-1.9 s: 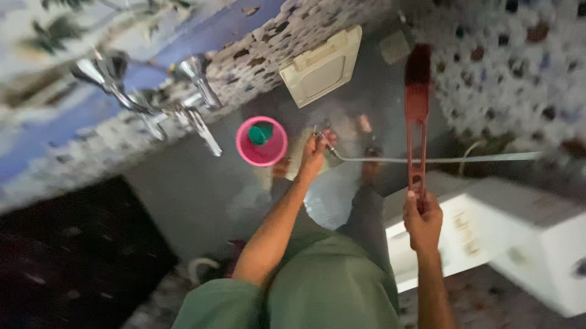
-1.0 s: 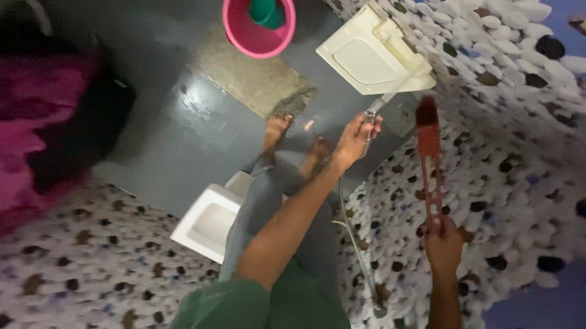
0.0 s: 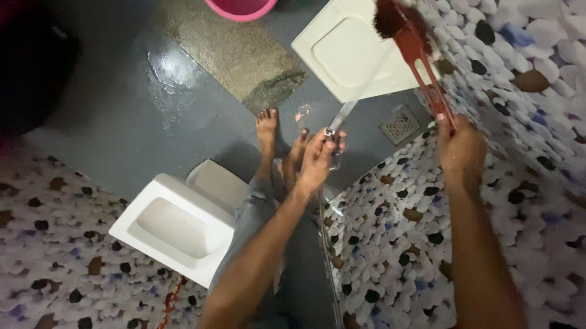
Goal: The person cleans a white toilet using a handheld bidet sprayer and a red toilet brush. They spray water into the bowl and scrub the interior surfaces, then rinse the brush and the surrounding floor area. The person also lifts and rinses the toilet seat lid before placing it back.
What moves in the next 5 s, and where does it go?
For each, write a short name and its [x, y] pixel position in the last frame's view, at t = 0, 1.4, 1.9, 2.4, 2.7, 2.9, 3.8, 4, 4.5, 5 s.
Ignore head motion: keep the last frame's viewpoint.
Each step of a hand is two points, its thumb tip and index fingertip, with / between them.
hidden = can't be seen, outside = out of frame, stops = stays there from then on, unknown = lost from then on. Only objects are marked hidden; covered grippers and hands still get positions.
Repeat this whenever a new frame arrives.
red toilet brush: [419, 66] [418, 83] [411, 45] [401, 27] [419, 82] [396, 47] [436, 110] [418, 80] [432, 154] [407, 149]
chrome handheld bidet sprayer: [332, 137] [343, 108] [333, 103] [332, 108] [325, 115] [324, 116] [329, 129] [331, 127] [323, 134] [360, 148]
left hand: [333, 142]/[343, 135] [342, 113]/[353, 107] [332, 111]/[343, 100] [330, 119]/[344, 110] [323, 125]/[335, 119] [321, 126]/[336, 117] [328, 139]/[341, 133] [330, 137]/[342, 130] [320, 146]/[332, 139] [361, 161]/[365, 154]
right hand: [441, 117]/[451, 128] [439, 132]/[441, 121] [436, 96]/[439, 74] [428, 76]/[429, 62] [440, 119]/[440, 105] [424, 98]/[428, 82] [450, 156]/[454, 141] [437, 126]/[437, 119] [424, 187]/[419, 190] [375, 175]/[372, 186]

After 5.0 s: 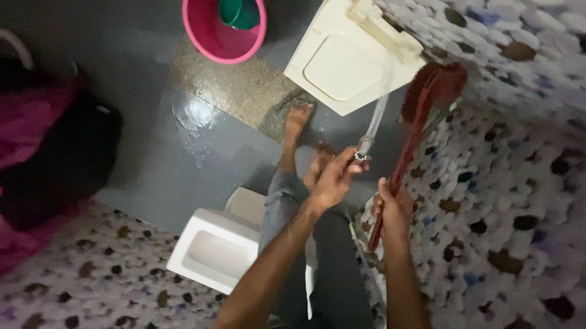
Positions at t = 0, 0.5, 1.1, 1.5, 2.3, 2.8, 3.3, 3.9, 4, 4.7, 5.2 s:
red toilet brush: [409, 146] [400, 181] [330, 200] [332, 228] [335, 220] [335, 214] [306, 225] [216, 231] [198, 223] [141, 180] [126, 179]
chrome handheld bidet sprayer: [361, 155] [333, 130] [308, 151] [315, 151] [320, 115] [334, 129] [314, 104] [282, 150] [262, 162] [182, 138] [179, 147]
left hand: [363, 168]/[368, 159] [333, 140]/[337, 136] [304, 156]/[311, 154] [316, 161]/[316, 156] [322, 128]/[327, 123] [332, 142]/[335, 135] [313, 120]/[318, 113] [277, 146]/[291, 144] [252, 156]/[269, 159] [186, 142]/[200, 144] [173, 148]/[181, 139]
right hand: [382, 178]/[383, 189] [367, 202]/[366, 207] [295, 218]/[293, 221] [297, 239]/[296, 240] [302, 234]/[301, 234] [301, 234]/[303, 232] [267, 234]/[271, 233] [156, 240]/[159, 242] [141, 237]/[142, 239] [110, 179]/[106, 181] [93, 176]/[83, 174]

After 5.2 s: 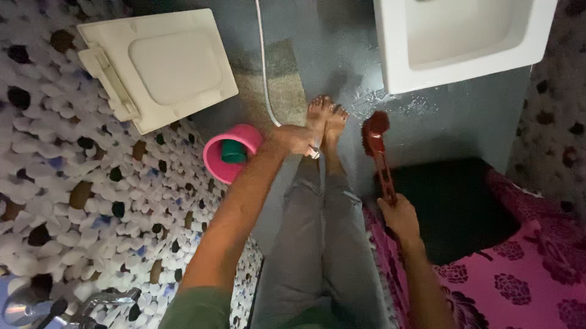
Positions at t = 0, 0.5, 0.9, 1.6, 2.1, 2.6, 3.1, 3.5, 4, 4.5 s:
red toilet brush: [383, 172] [375, 169] [376, 185] [373, 174] [377, 176] [389, 181] [380, 175] [382, 174] [407, 193] [433, 216]
chrome handheld bidet sprayer: [312, 151] [330, 144] [355, 107] [394, 31] [429, 38] [404, 22] [422, 58] [425, 57] [408, 38] outside
left hand: [313, 156]/[306, 153] [324, 150]/[337, 147] [351, 116]/[367, 110] [379, 39]/[405, 22] [413, 50]/[442, 25] [392, 45]/[410, 11] [395, 65]/[429, 40] [399, 61]/[429, 40] [392, 61]/[429, 23] [461, 24]/outside
right hand: [381, 201]/[389, 205] [375, 201]/[381, 204] [373, 208]/[381, 209] [369, 202]/[378, 203] [373, 204]/[380, 202] [383, 207]/[388, 208] [377, 202]/[382, 201] [378, 200]/[386, 201] [401, 222]/[407, 223] [418, 239]/[424, 248]

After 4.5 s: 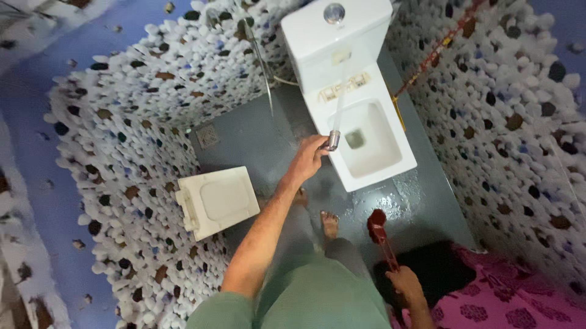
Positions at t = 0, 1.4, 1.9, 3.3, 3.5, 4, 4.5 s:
red toilet brush: [386, 250] [319, 182] [304, 154] [344, 25] [343, 21] [289, 59] hidden
chrome handheld bidet sprayer: [331, 143] [213, 16] [221, 24] [231, 27] hidden hidden hidden
left hand: [325, 150]/[329, 139] [216, 14]/[210, 7] [226, 25]/[216, 19] [223, 200]/[214, 197] [234, 223]/[225, 218] [220, 232]/[215, 231] [212, 237]/[211, 237]
right hand: [382, 268]/[391, 277] [319, 207]/[328, 211] [307, 190]/[319, 185] [311, 58]/[331, 42] [309, 56]/[325, 38] [315, 75]/[315, 59] [274, 186]/[275, 184]

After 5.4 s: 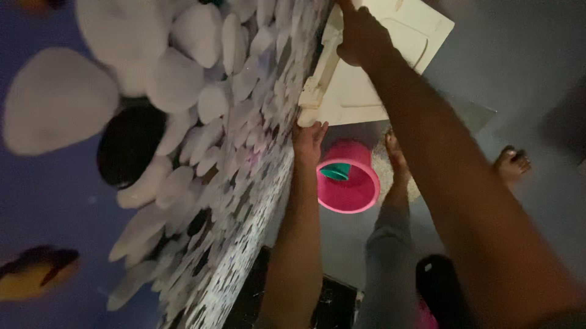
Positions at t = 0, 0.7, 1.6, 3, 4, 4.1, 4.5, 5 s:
white toilet seat with lid: [380, 59] [444, 106] [535, 188] outside outside outside outside outside
left hand: [314, 124]/[308, 114] [405, 177]/[390, 169] [469, 168]/[458, 121] outside outside outside outside outside
right hand: [345, 48]/outside [460, 145]/[496, 125] [560, 235]/[550, 218] outside outside outside outside outside

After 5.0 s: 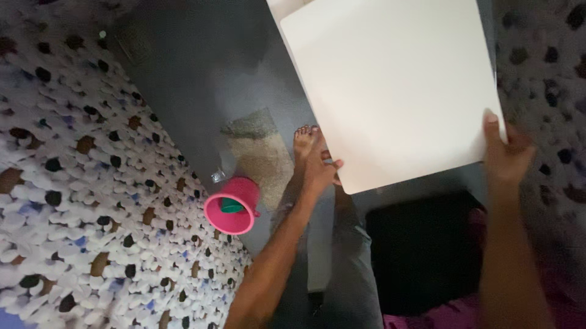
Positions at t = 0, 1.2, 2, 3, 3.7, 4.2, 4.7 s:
white toilet seat with lid: [392, 82] [387, 82] [392, 83] [383, 66] [394, 64] outside outside
left hand: [340, 163]/[320, 132] [326, 144]/[310, 119] [329, 139]/[314, 113] [337, 130]/[315, 118] [292, 109]/[299, 113] [234, 47]/[259, 51] [192, 16]/outside
right hand: [492, 122]/[486, 132] [470, 108]/[469, 137] [473, 98]/[473, 110] [448, 109]/[471, 103] outside/[568, 100] [477, 52]/[528, 41] [327, 50]/[348, 23]

